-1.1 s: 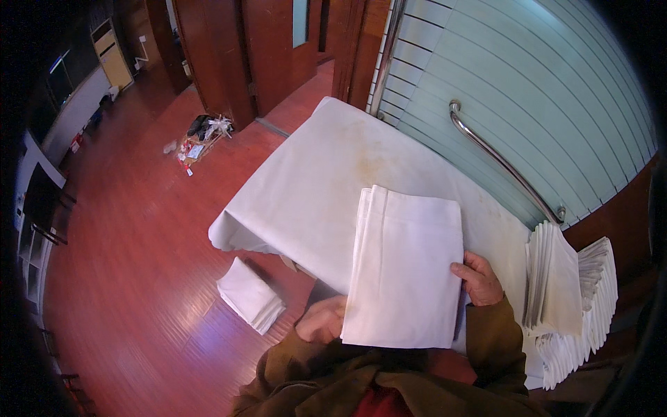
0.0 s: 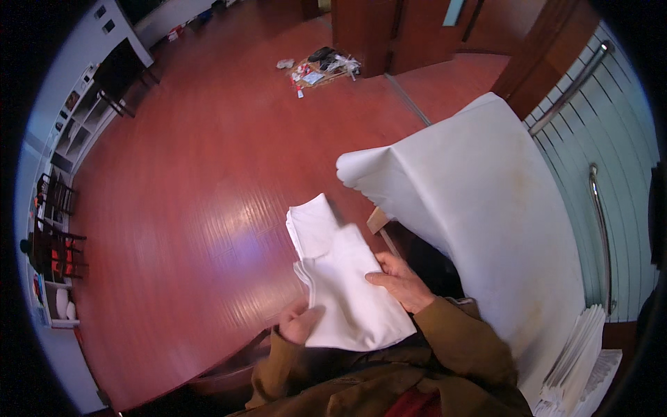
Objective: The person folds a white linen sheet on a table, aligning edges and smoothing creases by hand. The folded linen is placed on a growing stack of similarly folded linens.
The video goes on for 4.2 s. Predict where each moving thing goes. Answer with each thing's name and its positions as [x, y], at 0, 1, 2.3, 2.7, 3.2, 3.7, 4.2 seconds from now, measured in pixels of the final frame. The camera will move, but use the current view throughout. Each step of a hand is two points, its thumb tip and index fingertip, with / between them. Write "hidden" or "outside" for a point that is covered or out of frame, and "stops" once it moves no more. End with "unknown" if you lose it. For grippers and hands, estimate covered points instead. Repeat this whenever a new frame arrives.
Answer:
folded white linen: [352, 294] [332, 259] [328, 228] stops
white linen sheet: [579, 360] [579, 360] [579, 360] [579, 360] [564, 367] [573, 371] [585, 407]
left hand: [318, 310]/[323, 299] [312, 274]/[312, 273] [462, 328]/[458, 325] [519, 338]/[517, 339] stops
right hand: [366, 275]/[363, 265] [350, 251]/[349, 248] [476, 336]/[479, 329] [557, 396]/[558, 396] [556, 414]/[555, 416] outside unknown

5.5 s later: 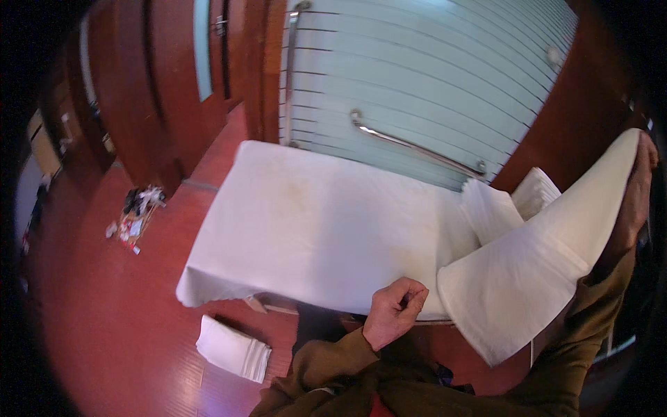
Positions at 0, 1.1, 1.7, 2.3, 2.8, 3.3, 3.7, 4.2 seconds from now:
white linen sheet: [532, 271] [322, 219] [320, 220] [339, 242] [324, 245] [328, 248] [339, 261] [422, 201]
left hand: [421, 294]/[419, 294] [317, 290]/[316, 283] [341, 292]/[337, 296] [323, 279]/[327, 281] [284, 289]/[287, 290] [254, 271]/[256, 265] [236, 292]/[238, 286] [279, 139]/[283, 132]
right hand: [626, 129]/[622, 114] [332, 321]/[335, 312] [325, 274]/[336, 269] [395, 274]/[399, 282] [358, 262]/[368, 243] [413, 248]/[416, 251] [444, 272]/[447, 274] [581, 202]/[578, 200]

